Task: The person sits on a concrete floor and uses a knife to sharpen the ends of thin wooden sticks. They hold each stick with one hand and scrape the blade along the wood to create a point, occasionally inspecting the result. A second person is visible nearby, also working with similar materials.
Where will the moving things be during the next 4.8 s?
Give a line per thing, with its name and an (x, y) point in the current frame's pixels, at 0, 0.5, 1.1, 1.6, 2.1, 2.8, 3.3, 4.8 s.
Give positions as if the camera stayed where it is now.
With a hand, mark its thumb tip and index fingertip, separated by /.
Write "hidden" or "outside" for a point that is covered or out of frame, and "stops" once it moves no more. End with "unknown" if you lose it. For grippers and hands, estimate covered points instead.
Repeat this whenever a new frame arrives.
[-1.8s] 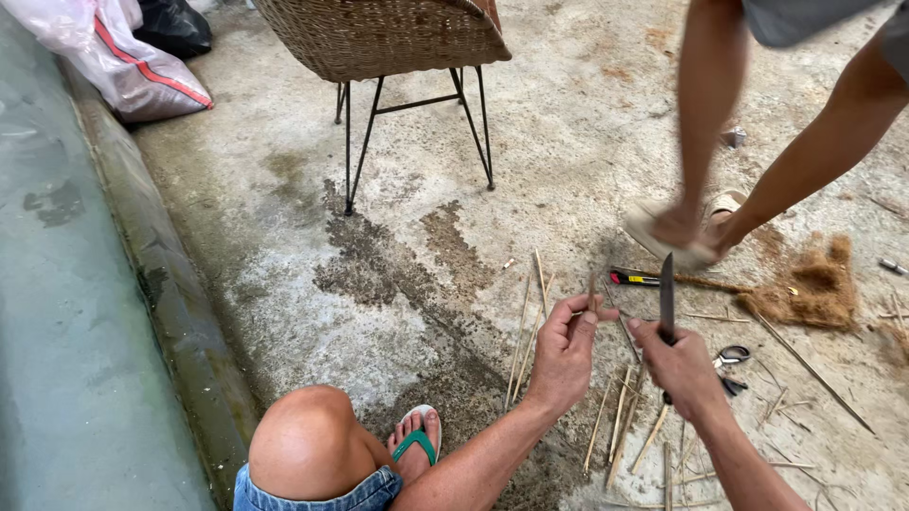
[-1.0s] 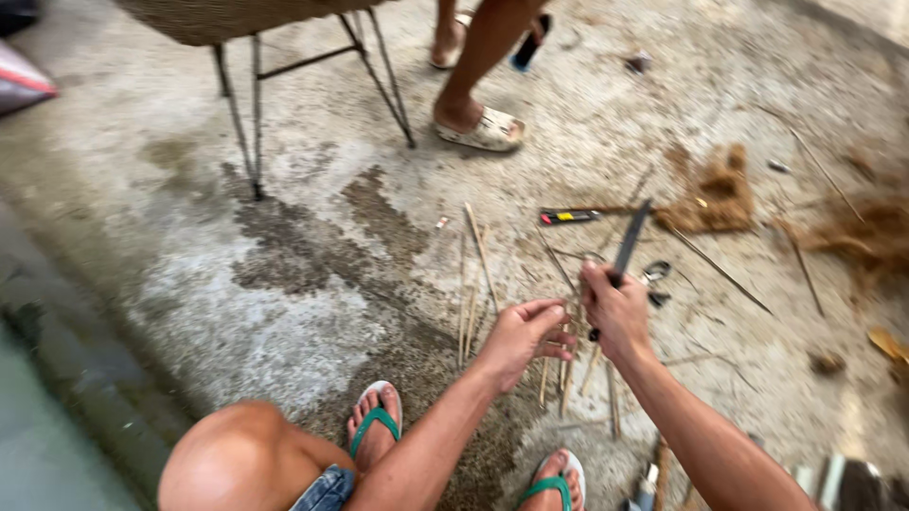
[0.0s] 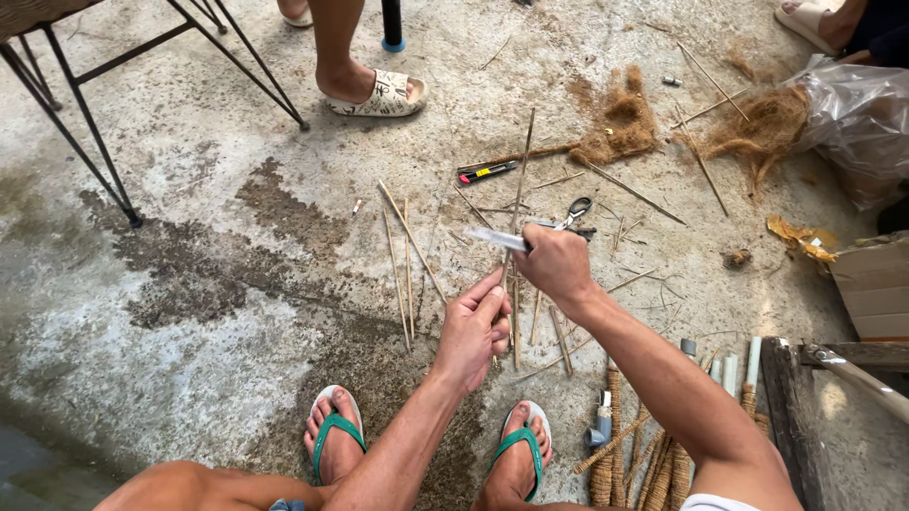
black-handled knife: (511, 243) (520, 246) (569, 232) (520, 266) (538, 247) (630, 187) (585, 229) (551, 240)
thin pale wooden stick: (518, 206) (525, 218) (530, 236) (527, 229) (538, 239) (559, 251) (530, 298) (500, 316)
left hand: (499, 295)/(504, 270) (506, 299)/(510, 272) (508, 305)/(517, 285) (503, 299)/(511, 285) (513, 308)/(524, 291) (520, 318)/(531, 306) (509, 294)/(522, 283) (510, 280)/(511, 264)
right hand: (506, 241)/(527, 252) (518, 237)/(537, 250) (563, 230)/(570, 247) (522, 261)/(543, 271) (539, 247)/(555, 257) (608, 193)/(598, 207) (551, 244)/(544, 254) (519, 259)/(518, 251)

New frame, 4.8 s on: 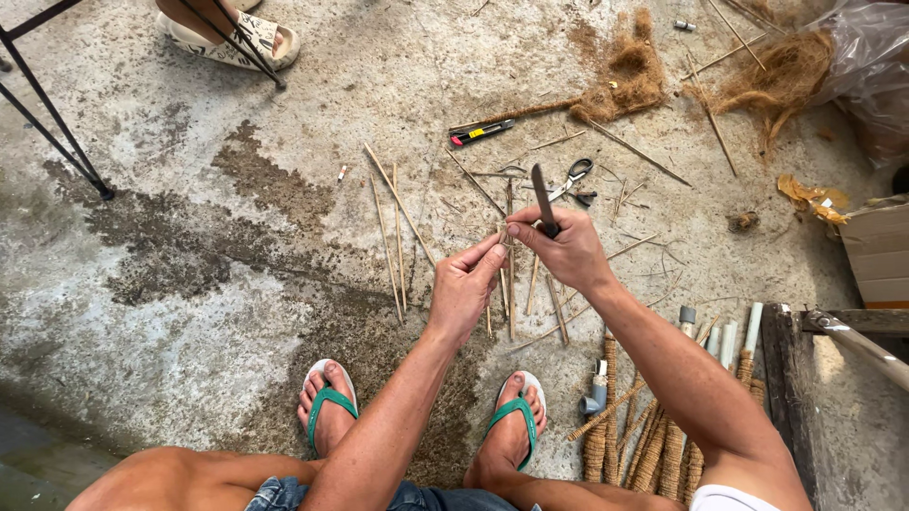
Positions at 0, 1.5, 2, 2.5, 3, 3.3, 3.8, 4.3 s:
black-handled knife: (545, 210) (501, 237) (497, 247) (536, 222) (524, 231) (545, 212) (520, 236) (519, 239)
thin pale wooden stick: (490, 291) (462, 364) (470, 359) stops
left hand: (501, 253)/(502, 236) (497, 251)/(506, 247) (505, 255)/(514, 263) (506, 254)/(517, 241) (509, 257)/(517, 243) (514, 268)/(516, 248) (515, 260)/(518, 248) (512, 266)/(509, 247)
right hand: (511, 231)/(510, 222) (519, 227)/(530, 232) (506, 238)/(526, 239) (542, 211)/(552, 227) (533, 218)/(548, 235) (550, 202)/(563, 222) (531, 228)/(546, 234) (530, 224)/(543, 232)

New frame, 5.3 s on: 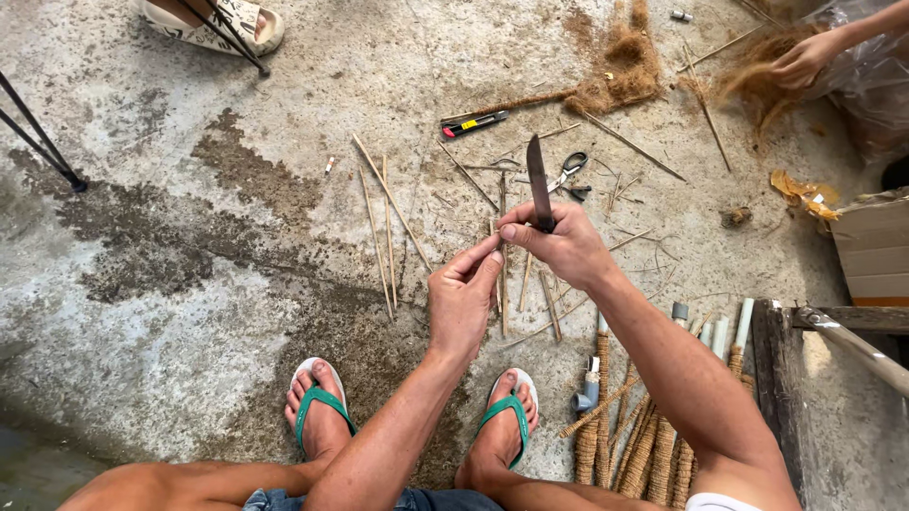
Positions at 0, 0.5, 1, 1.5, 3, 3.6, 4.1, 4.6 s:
black-handled knife: (541, 194) (509, 244) (504, 233) (524, 209) (487, 274) stops
thin pale wooden stick: (473, 341) (470, 350) (468, 361) (469, 354) (455, 295) (458, 290) (466, 295) (472, 291)
left hand: (499, 256)/(499, 236) (501, 257)/(503, 236) (500, 258)/(504, 241) (503, 264)/(501, 240) (445, 232)/(447, 210) (413, 229)/(449, 233) (450, 249)/(456, 237) (445, 253)/(454, 255)
right hand: (506, 231)/(501, 228) (510, 231)/(537, 245) (516, 226)/(533, 231) (532, 208)/(545, 223) (463, 301)/(457, 304) (470, 298)/(462, 305) (476, 292)/(466, 306) (478, 290)/(466, 295)

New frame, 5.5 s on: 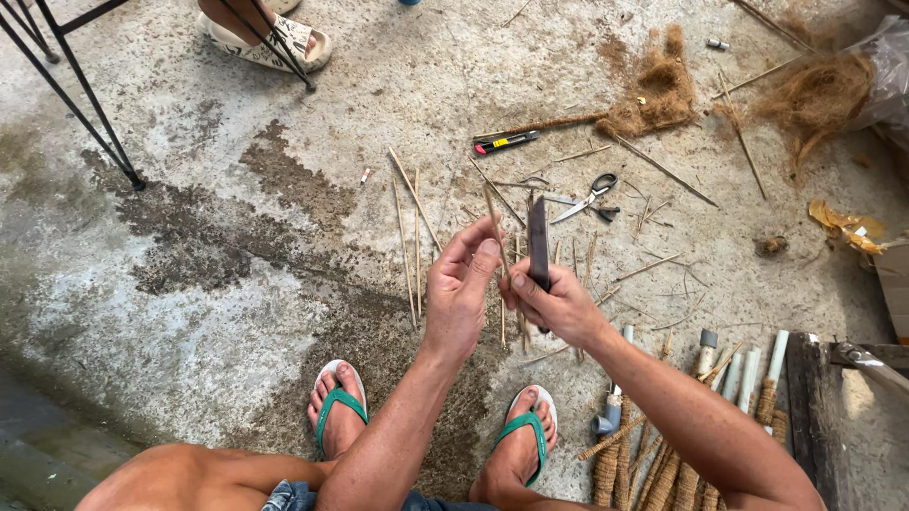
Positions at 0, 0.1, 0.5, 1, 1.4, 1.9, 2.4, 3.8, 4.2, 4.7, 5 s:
black-handled knife: (540, 260) (543, 247) (586, 246) (554, 218) (599, 184) (669, 190) (717, 162) (540, 251) (583, 203) (567, 247) (560, 253)
thin pale wooden stick: (504, 267) (506, 255) (506, 216) (534, 231) (531, 232) (530, 229) (597, 257) (515, 367) (520, 352) (520, 365) (520, 363)
left hand: (491, 243)/(497, 217) (491, 248)/(495, 222) (464, 233)/(467, 218) (498, 266)/(497, 250) (495, 271)/(494, 254) (482, 265)/(481, 249) (529, 295)/(550, 269) (541, 274)/(552, 263) (543, 281)/(558, 271) stops
right hand: (518, 279)/(508, 291) (519, 268)/(513, 279) (561, 233)/(567, 251) (558, 226)/(569, 239) (592, 199)/(592, 221) (656, 175)/(642, 195) (685, 159)/(660, 165) (564, 238)/(575, 249) (576, 211)/(591, 228) (577, 223)/(593, 247) (566, 234)/(589, 251)

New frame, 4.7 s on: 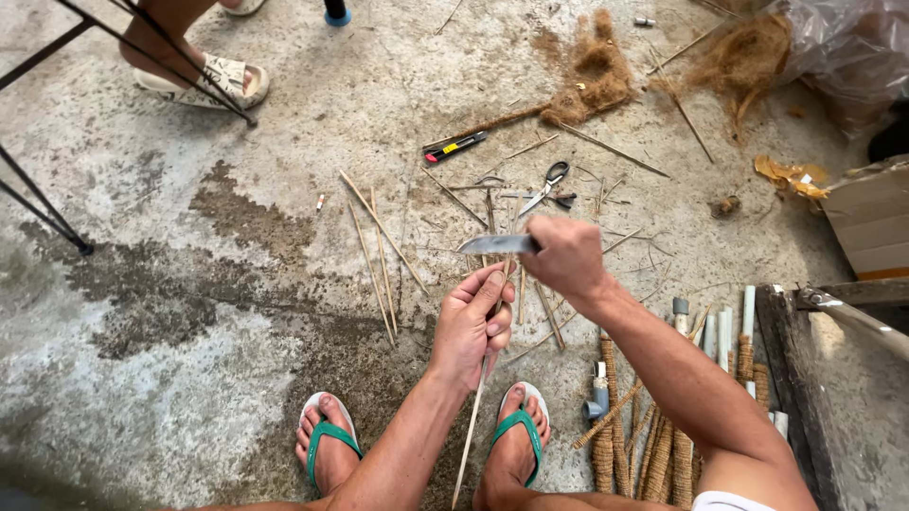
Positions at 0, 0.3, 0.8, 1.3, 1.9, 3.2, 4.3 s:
black-handled knife: (516, 244) (508, 252) (554, 208) (574, 197) (568, 201) (558, 204) (541, 257)
thin pale wooden stick: (483, 369) (483, 367) (486, 349) (488, 311) (475, 330) (478, 330) hidden
left hand: (495, 278)/(509, 267) (498, 280)/(511, 272) (504, 282)/(515, 271) (501, 285)/(502, 266) (491, 277)/(492, 261) (495, 280)/(493, 265) (388, 325)/(395, 330)
right hand: (521, 220)/(541, 241) (510, 232)/(536, 246) (539, 203)/(546, 221) (529, 217)/(517, 214) (538, 213)/(536, 228) (528, 218)/(529, 237) (523, 262)/(520, 263)

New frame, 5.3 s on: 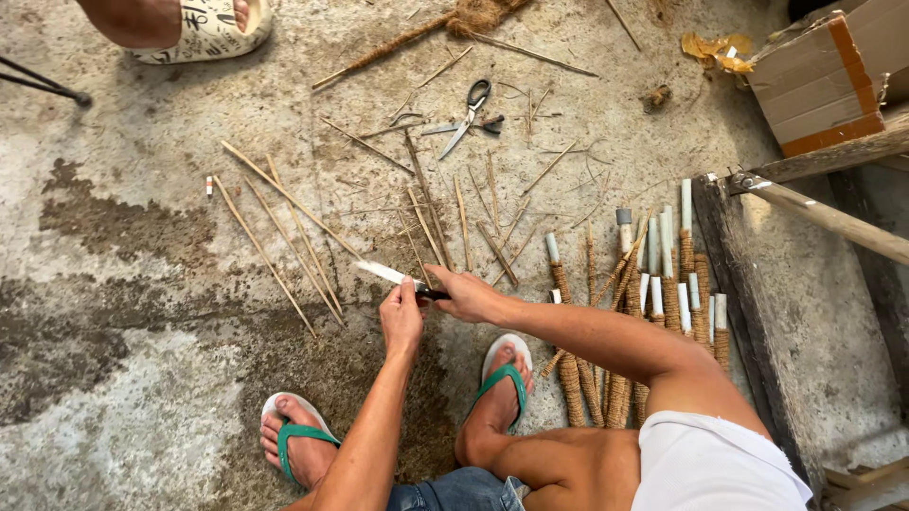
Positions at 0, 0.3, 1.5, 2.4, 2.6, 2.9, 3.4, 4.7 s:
black-handled knife: (408, 282) (426, 274) (548, 186) (548, 186) (548, 186) (548, 186) (561, 186) (524, 149)
thin dark wooden stick: (429, 202) (429, 202) (429, 202) (461, 205) (465, 208) (465, 206) (473, 192) (501, 170)
left hand: (408, 280)/(421, 293) (390, 270)/(397, 277) (438, 258)/(434, 255) (439, 250)/(437, 246) (464, 249)/(468, 252) (469, 251)/(472, 250) (476, 249)/(476, 245) (480, 236)/(486, 221)
right hand: (438, 308)/(425, 263) (459, 293)/(446, 258) (467, 222)/(478, 218) (459, 226)/(463, 222) (465, 227)/(468, 227) (469, 223)/(470, 224) (539, 212)/(545, 195) (505, 172)/(493, 169)

